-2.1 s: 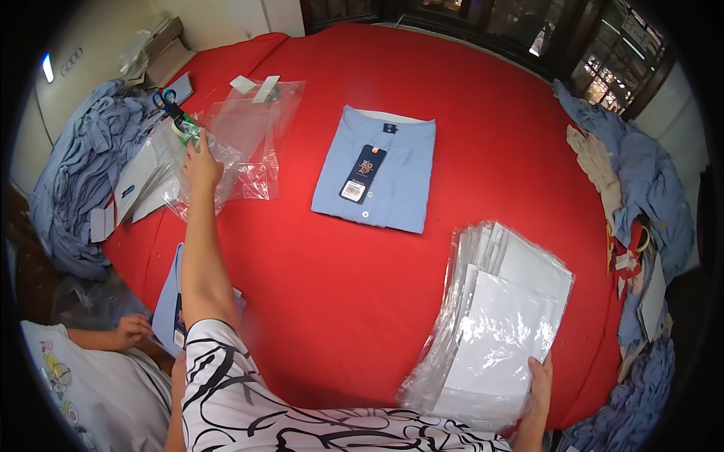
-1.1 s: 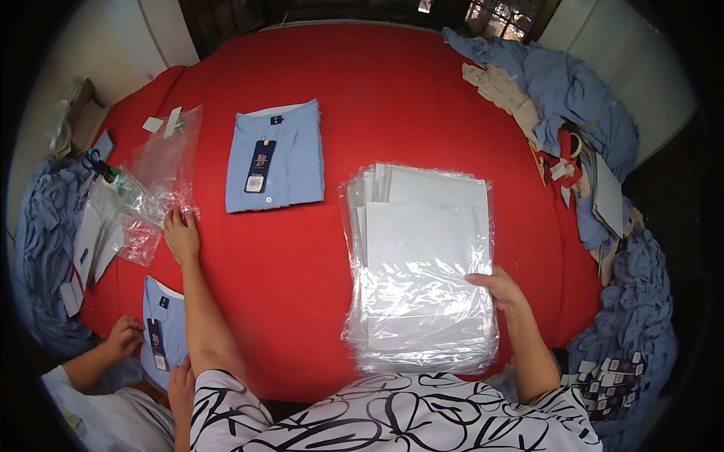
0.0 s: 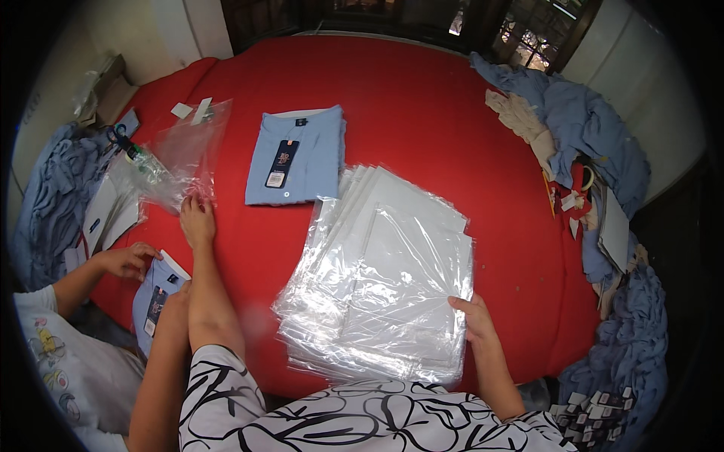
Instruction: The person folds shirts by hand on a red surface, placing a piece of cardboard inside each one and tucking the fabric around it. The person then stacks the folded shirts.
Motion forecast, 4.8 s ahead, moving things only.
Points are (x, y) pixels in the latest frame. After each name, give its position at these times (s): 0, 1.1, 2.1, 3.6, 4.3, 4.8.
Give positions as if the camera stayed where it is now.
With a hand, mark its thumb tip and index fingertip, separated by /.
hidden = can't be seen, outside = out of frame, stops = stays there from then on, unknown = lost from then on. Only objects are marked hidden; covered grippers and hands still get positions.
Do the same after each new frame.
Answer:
stack of clear plastic bags with white sheets: (382, 277) (432, 285) (208, 134) (206, 142) stops
light blue shirt with navy hang tag: hidden hidden hidden hidden (636, 417) (602, 425)
left hand: (206, 199)/(193, 193) (411, 308)/(381, 275) (226, 203)/(198, 204) (187, 190)/(178, 175) (417, 338)/(419, 320) (561, 423)/(573, 400)
right hand: (451, 298)/(447, 287) (471, 321)/(457, 309) (245, 110)/(249, 108) outside unknown

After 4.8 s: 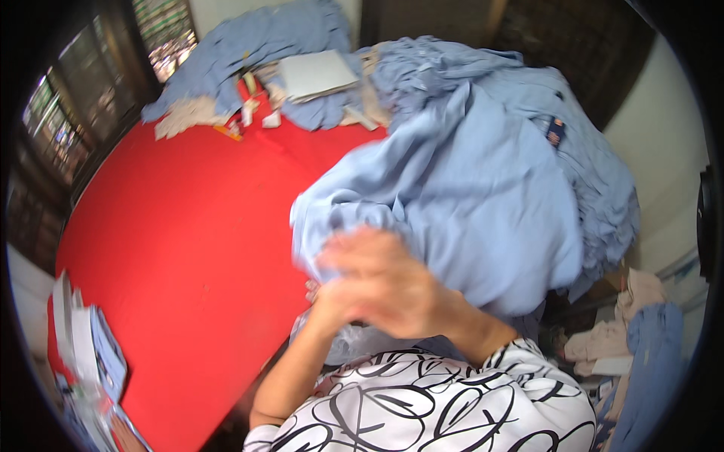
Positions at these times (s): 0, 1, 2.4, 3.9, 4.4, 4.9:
light blue shirt with navy hang tag: (452, 203) (217, 270) stops
large translucent plastic bag: (356, 339) (356, 339) (348, 366) outside outside (418, 424)
left hand: (360, 269)/(349, 235) (122, 317)/(121, 320) (288, 367)/(293, 365) outside outside (219, 342)/(215, 342)
right hand: (350, 310)/(349, 272) (288, 175)/(287, 162) (321, 416)/(316, 410) unknown

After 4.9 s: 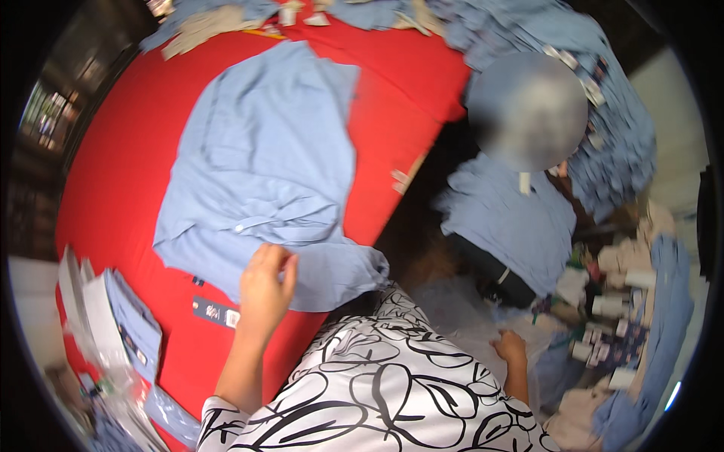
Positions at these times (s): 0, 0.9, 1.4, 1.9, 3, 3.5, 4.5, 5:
light blue shirt with navy hang tag: (262, 181) (283, 155) hidden (228, 150) (259, 171) (247, 169) (250, 183) (262, 184)
beige cardboard sheet: outside outside outside outside outside outside outside (203, 252)
left hand: (298, 263)/(290, 265) (262, 282)/(221, 263) unknown
right hand: (490, 337)/(500, 324) outside outside (350, 76)/(338, 71) (319, 66)/(306, 64) (263, 50)/(257, 43) outside (183, 210)/(172, 219)

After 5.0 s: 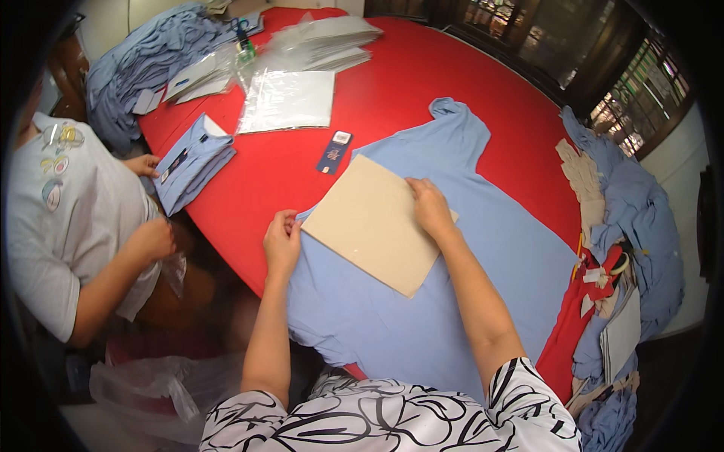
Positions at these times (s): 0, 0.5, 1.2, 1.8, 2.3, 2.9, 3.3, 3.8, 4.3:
light blue shirt with navy hang tag: (436, 282) (422, 288) (427, 274) (426, 294) (436, 300) (426, 298) (422, 304) (422, 298) (424, 297)
beige cardboard sheet: (376, 224) (375, 221) (337, 197) stops
left hand: (297, 223)/(293, 213) (376, 224)/(372, 203) (379, 228)/(364, 201) (348, 219)/(357, 203) (346, 215)/(343, 219) (334, 226)/(353, 209) (345, 229)/(361, 217) (358, 242)/(367, 206) (356, 244)/(365, 222)
right hand: (417, 194)/(408, 180) (415, 195)/(406, 178) (451, 172)/(445, 165) (425, 237)/(409, 229) (567, 324)/(570, 315) (534, 303)/(550, 295) (416, 268)/(424, 257) (479, 278)/(495, 265) (477, 266)/(486, 260)

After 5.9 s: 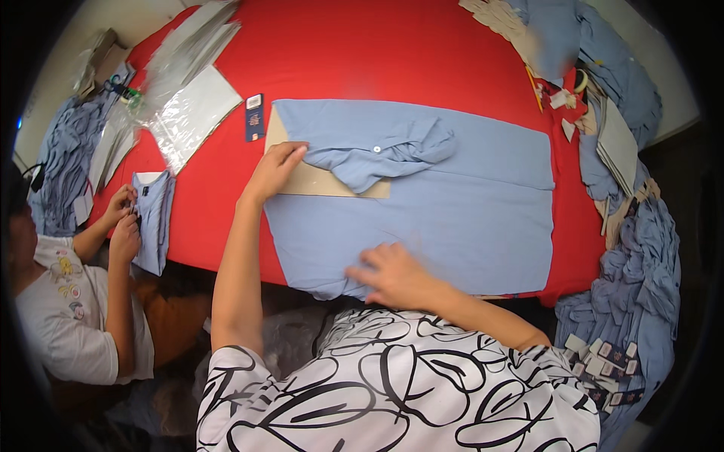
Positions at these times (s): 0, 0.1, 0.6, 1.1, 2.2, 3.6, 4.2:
light blue shirt with navy hang tag: (409, 198) (405, 195) (411, 156) (423, 156) (413, 153) (406, 147) (406, 147)
left hand: (306, 155)/(304, 147) (290, 136)/(300, 149) (296, 156)/(291, 141) (286, 131)/(287, 120) (407, 146)/(411, 134) (422, 156)/(427, 140) (418, 153)/(420, 129)
right hand: (372, 295)/(354, 271) (355, 292)/(345, 281) (483, 227)/(495, 212) (554, 149)/(555, 154) (456, 127)/(457, 121) (437, 103)/(440, 104) (567, 270)/(571, 287)

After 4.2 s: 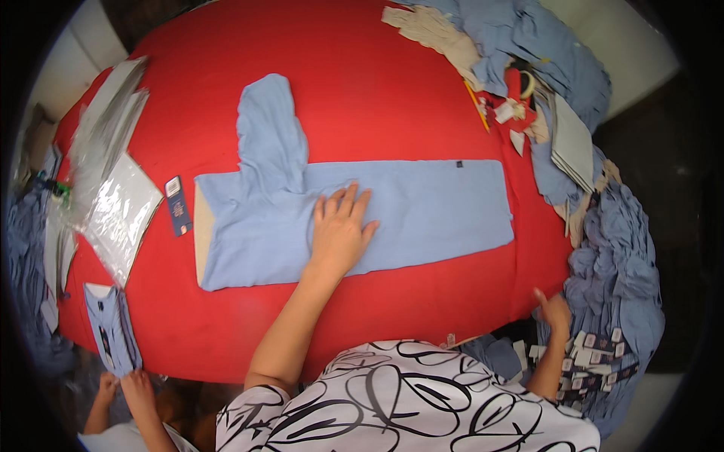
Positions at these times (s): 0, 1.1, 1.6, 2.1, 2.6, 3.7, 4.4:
light blue shirt with navy hang tag: (353, 218) (327, 218) (345, 217) (359, 215) (367, 215) (334, 216) (367, 215)
beige cardboard sheet: (203, 232) (203, 232) (203, 232) (203, 232) (203, 232) (203, 232) (301, 244)
left hand: (368, 222)/(367, 195) (243, 209)/(233, 199) (229, 210)/(235, 201) (234, 205)/(239, 184) (231, 195)/(220, 191) (215, 236)/(194, 222) (299, 229)/(295, 244)
right hand: (537, 291)/(543, 304) (393, 193)/(384, 179) (388, 222)/(386, 204) (490, 208)/(505, 199) (496, 213)/(511, 215) (444, 217)/(449, 209) (325, 271)/(307, 245)

